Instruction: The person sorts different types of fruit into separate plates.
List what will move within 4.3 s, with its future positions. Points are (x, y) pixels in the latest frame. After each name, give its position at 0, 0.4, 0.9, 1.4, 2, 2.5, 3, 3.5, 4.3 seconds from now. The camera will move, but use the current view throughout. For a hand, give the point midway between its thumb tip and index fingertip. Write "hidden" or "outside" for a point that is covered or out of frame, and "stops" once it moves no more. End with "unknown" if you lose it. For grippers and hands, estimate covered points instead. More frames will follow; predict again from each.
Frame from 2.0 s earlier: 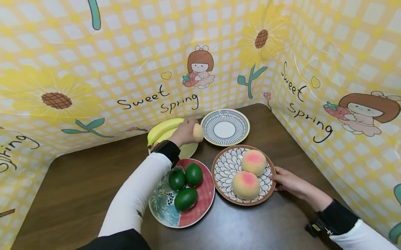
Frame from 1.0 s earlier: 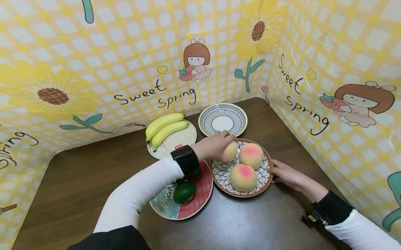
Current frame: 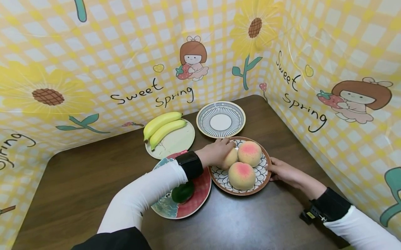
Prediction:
yellow banana: (160, 122) (160, 122) (160, 122) (160, 122) (160, 122) (164, 118) (164, 118) (169, 112) (210, 104)
left hand: (226, 156) (226, 156) (199, 127) (152, 116) (150, 121) (155, 120) (154, 120) (159, 114) (202, 109)
right hand: (257, 163) (259, 163) (262, 148) (248, 122) (233, 121) stops

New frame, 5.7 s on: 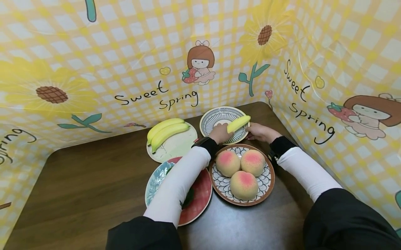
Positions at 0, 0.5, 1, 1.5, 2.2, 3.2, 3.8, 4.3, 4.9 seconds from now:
yellow banana: (167, 132) (167, 132) (167, 132) (169, 132) (172, 131) (175, 116) (206, 110) (221, 118) (225, 122)
left hand: (224, 129) (213, 120) (162, 120) (159, 134) (162, 137) (167, 120) (196, 112) (211, 119) (216, 123)

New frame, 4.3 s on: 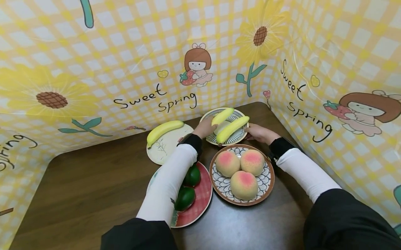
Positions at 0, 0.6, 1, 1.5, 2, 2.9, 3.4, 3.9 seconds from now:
yellow banana: (162, 129) (162, 129) (162, 129) (162, 129) (162, 129) (163, 127) (162, 127) (172, 115)
left hand: (210, 120) (215, 124) (214, 124) (198, 112) (157, 120) (155, 129) (153, 130) (165, 119)

